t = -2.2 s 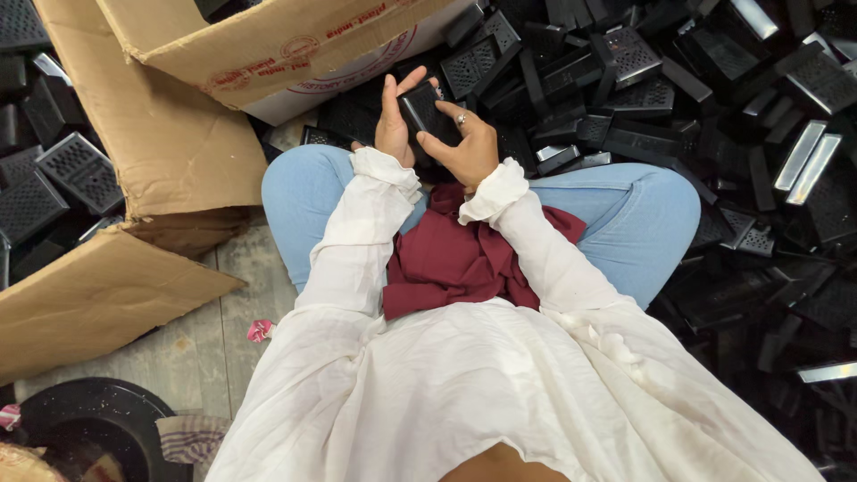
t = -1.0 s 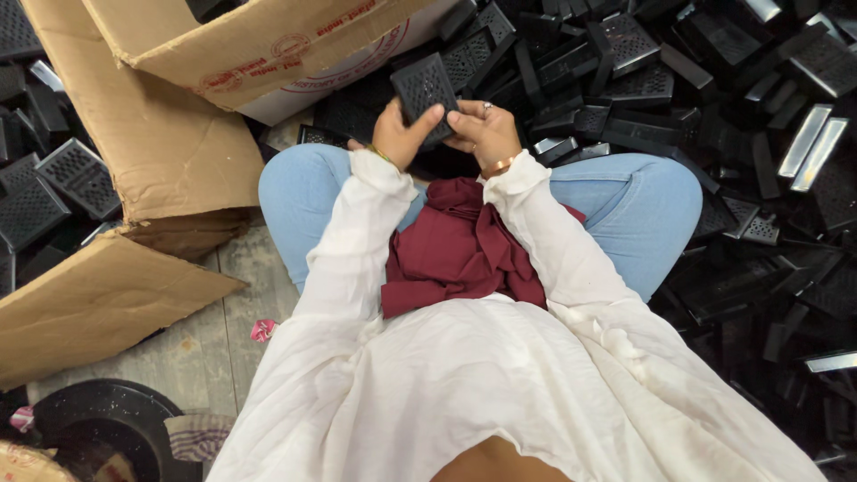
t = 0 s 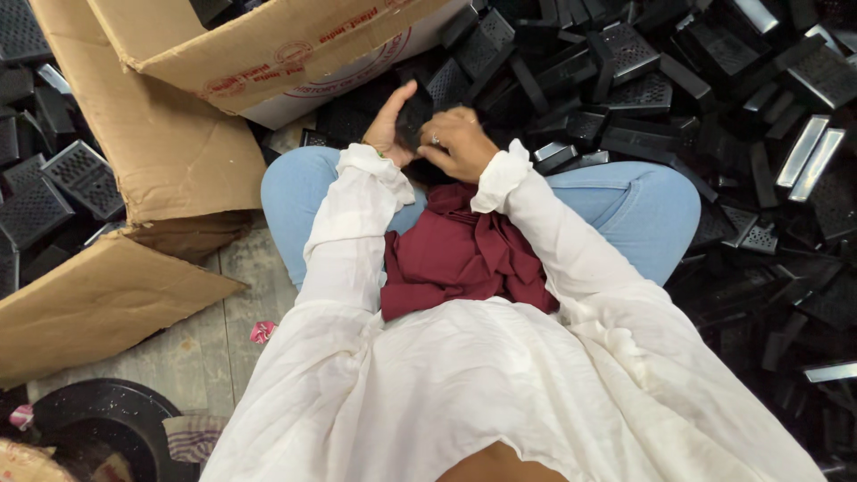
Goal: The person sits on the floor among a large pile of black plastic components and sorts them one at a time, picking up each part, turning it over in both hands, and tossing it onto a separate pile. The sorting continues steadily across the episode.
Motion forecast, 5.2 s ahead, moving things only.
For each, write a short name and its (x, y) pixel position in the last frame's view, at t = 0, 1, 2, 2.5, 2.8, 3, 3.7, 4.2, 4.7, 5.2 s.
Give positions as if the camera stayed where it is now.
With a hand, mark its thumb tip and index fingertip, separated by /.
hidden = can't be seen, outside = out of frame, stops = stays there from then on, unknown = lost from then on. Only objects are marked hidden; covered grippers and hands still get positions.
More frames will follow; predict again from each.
black perforated grater lid: hidden hidden hidden hidden hidden (485, 44) (442, 116) (383, 83) (383, 96) (434, 113)
left hand: (397, 82)/(423, 97) (416, 89)/(435, 93) (423, 98)/(419, 73) (408, 79)/(414, 47) unknown
right hand: (422, 144)/(425, 136) (420, 144)/(433, 114) (421, 147)/(428, 112) (445, 131)/(435, 124) (484, 62)/(471, 36) (498, 62)/(481, 46) (472, 82)/(484, 58) (469, 159)/(471, 149) (457, 135)/(457, 115) (439, 138)/(463, 96)

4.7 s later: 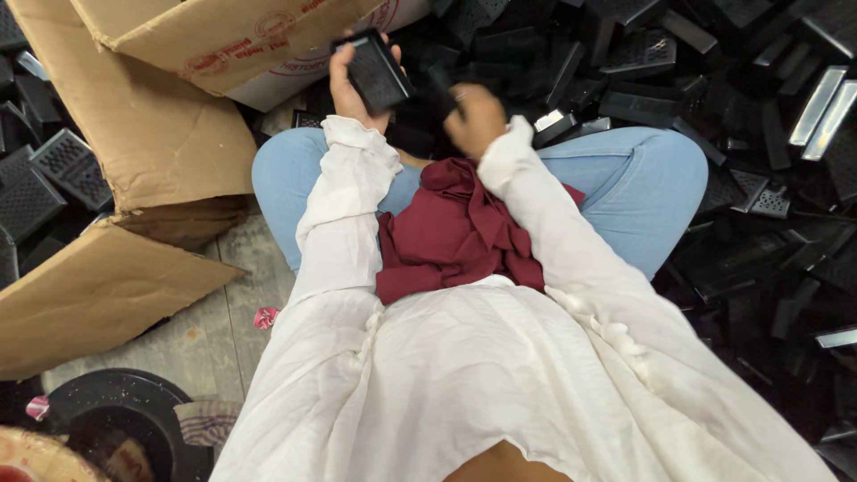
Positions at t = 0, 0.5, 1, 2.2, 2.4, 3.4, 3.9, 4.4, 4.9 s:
black perforated grater lid: (375, 72) (429, 89) (426, 95) hidden hidden hidden hidden hidden hidden
black plastic tray: hidden hidden hidden (494, 45) (443, 73) (411, 114) (414, 124) (414, 134) (412, 142)
black perforated grater lid: hidden hidden hidden hidden hidden hidden hidden (483, 19) (449, 30)
left hand: (350, 46)/(362, 31) (424, 70)/(429, 66) (372, 61)/(419, 50) unknown
right hand: (454, 110)/(453, 90) (435, 115)/(458, 69) (428, 130)/(441, 90) (501, 67)/(508, 43) (453, 111)/(459, 103) (478, 110)/(477, 81) unknown

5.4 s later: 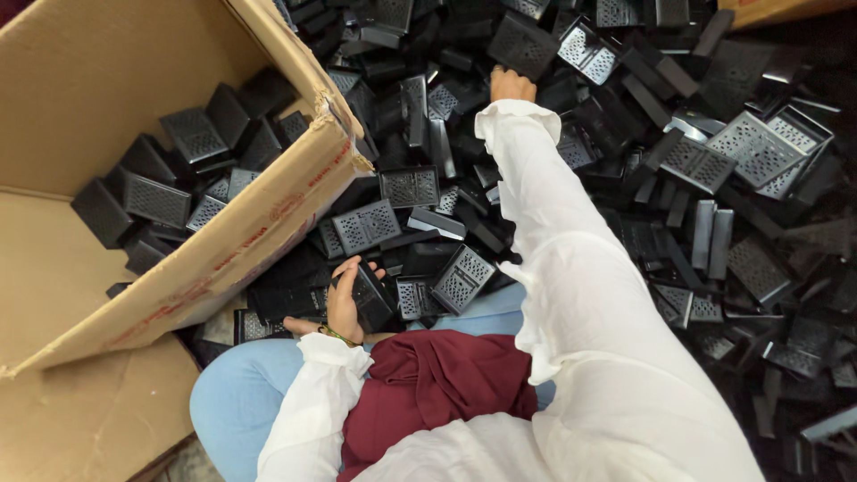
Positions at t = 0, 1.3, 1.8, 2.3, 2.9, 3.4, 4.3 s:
black plastic tray: (370, 295) (379, 249) (409, 226) (388, 247) (375, 269) hidden hidden
black perforated grater lid: hidden (433, 224) (422, 223) (391, 246) (376, 268) hidden hidden
black perforated grater lid: hidden hidden (468, 261) (468, 261) (468, 261) (477, 231) (340, 294)
left hand: (351, 267)/(358, 258) (370, 221)/(374, 218) (390, 210)/(391, 207) (324, 220)/(376, 195) (375, 251)/(370, 221) (307, 174)/(326, 169) (271, 251)/(325, 225)
right hand: (490, 103)/(495, 69) (454, 221)/(455, 196) (418, 253)/(435, 208) (398, 287)/(403, 246) (406, 278)/(398, 250) (475, 219)/(480, 208) (429, 282)/(403, 257)

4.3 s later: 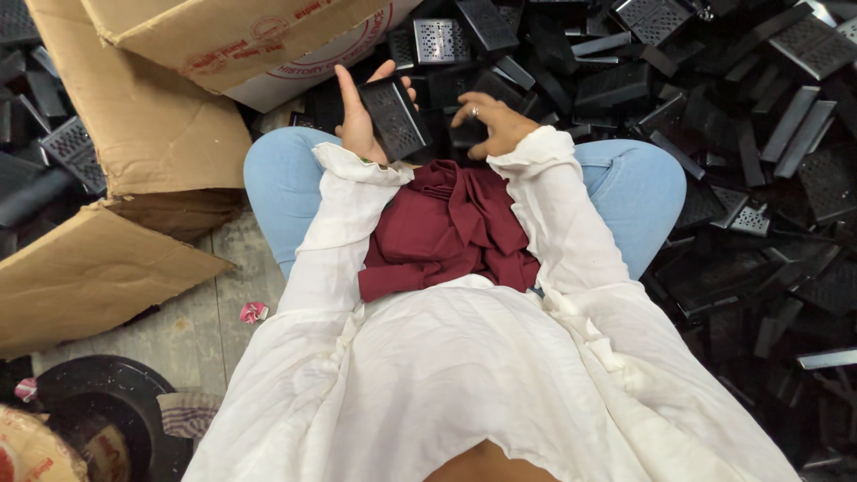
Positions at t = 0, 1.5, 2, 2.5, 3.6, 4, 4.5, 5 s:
black perforated grater lid: (394, 118) (445, 84) hidden hidden hidden hidden hidden hidden
black plastic grater box: hidden hidden hidden hidden (478, 131) (446, 114) (441, 110) (436, 116)
left hand: (335, 72)/(391, 64) (443, 120)/(441, 101) outside (366, 99)/(358, 89) (467, 112)/(443, 119) (432, 93)/(427, 91) (397, 83)/(432, 68) (413, 87)/(430, 62)
right hand: (473, 158)/(455, 126) (470, 107)/(466, 93) (436, 123)/(438, 99) (495, 92)/(501, 81) (522, 118)/(525, 104) (469, 108)/(471, 90) (439, 138)/(452, 102) (448, 127)/(454, 102)

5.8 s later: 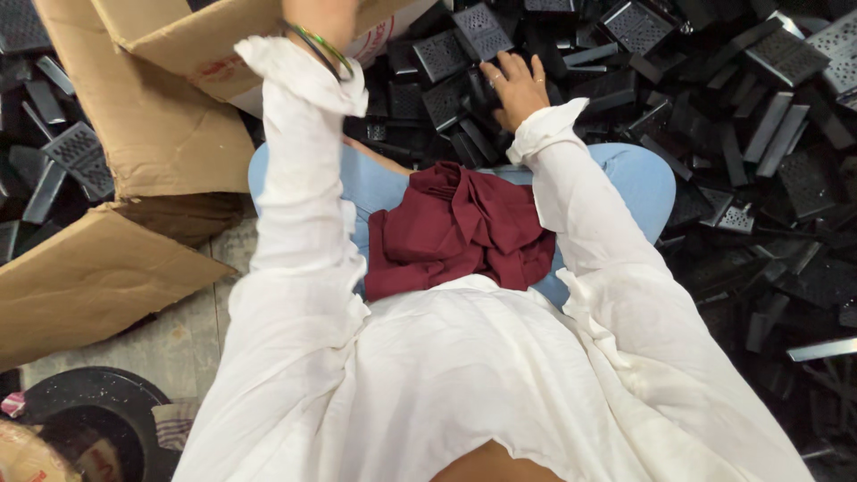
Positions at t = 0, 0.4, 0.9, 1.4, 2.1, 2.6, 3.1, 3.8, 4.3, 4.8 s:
black perforated grater lid: (498, 83) (504, 108) (394, 105) (404, 103) (429, 117) (425, 81) hidden hidden hidden hidden
black plastic tray: hidden hidden (519, 123) (436, 127) (435, 124) (428, 84) hidden hidden hidden hidden
black plastic tray: hidden hidden hidden hidden hidden hidden hidden hidden (422, 93) (428, 128)
black perforated grater lid: hidden hidden hidden hidden hidden hidden hidden (493, 135) (485, 100) (523, 98)
left hand: outside (450, 116)/(428, 117) (361, 81)/(365, 85) (364, 85)/(402, 65) (424, 99)/(427, 76) (420, 60)/(408, 47) (317, 36)/(303, 28) (400, 156)/(384, 146) (409, 106)/(401, 84) (407, 103)/(394, 99)
right hand: (497, 109)/(487, 64) (505, 105)/(524, 64) (504, 155)/(520, 109) (423, 153)/(438, 111) (428, 146)/(438, 116) (464, 120)/(460, 101) (389, 161)/(397, 143) (512, 159)/(513, 128) (498, 113)/(504, 108) (508, 134)/(530, 106)

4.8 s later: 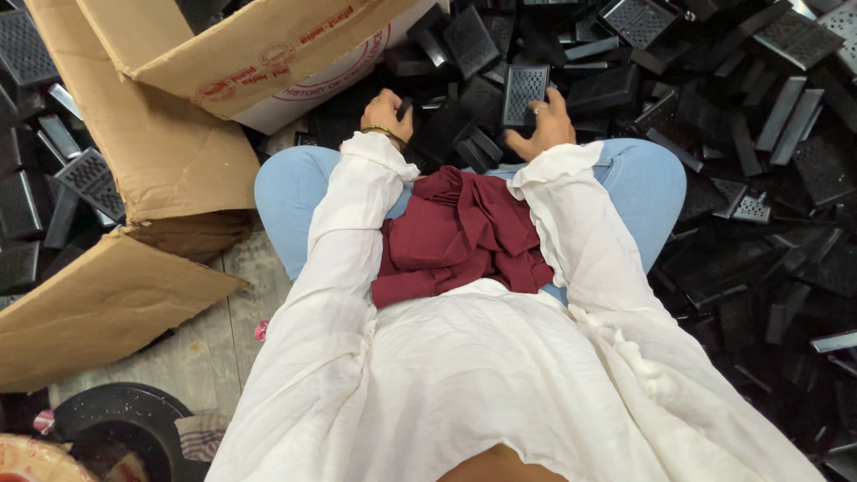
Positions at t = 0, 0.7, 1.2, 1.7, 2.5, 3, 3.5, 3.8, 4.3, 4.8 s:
black plastic tray: (431, 130) (420, 132) (428, 112) (424, 117) hidden hidden hidden hidden hidden hidden
black perforated grater lid: (525, 95) (435, 118) (428, 112) (424, 117) hidden hidden hidden hidden hidden hidden
black plastic tray: hidden hidden hidden (489, 102) (486, 100) (480, 112) (401, 126) (417, 134) (418, 137) (433, 141)
black perforated grater lid: hidden hidden hidden hidden hidden hidden hidden (593, 59) (496, 92) (459, 102)
left hand: (408, 106)/(396, 103) (403, 87)/(420, 77) (376, 81)/(414, 69) (415, 97)/(420, 82) unknown
right hand: (511, 132)/(533, 102) (437, 145)/(445, 111) (425, 145)/(436, 113) (422, 156)/(432, 118) (483, 108)/(493, 84) (481, 122)/(491, 105) (554, 82)/(555, 69) (582, 60)/(583, 54) (507, 79)/(515, 79) (465, 123)/(475, 86)

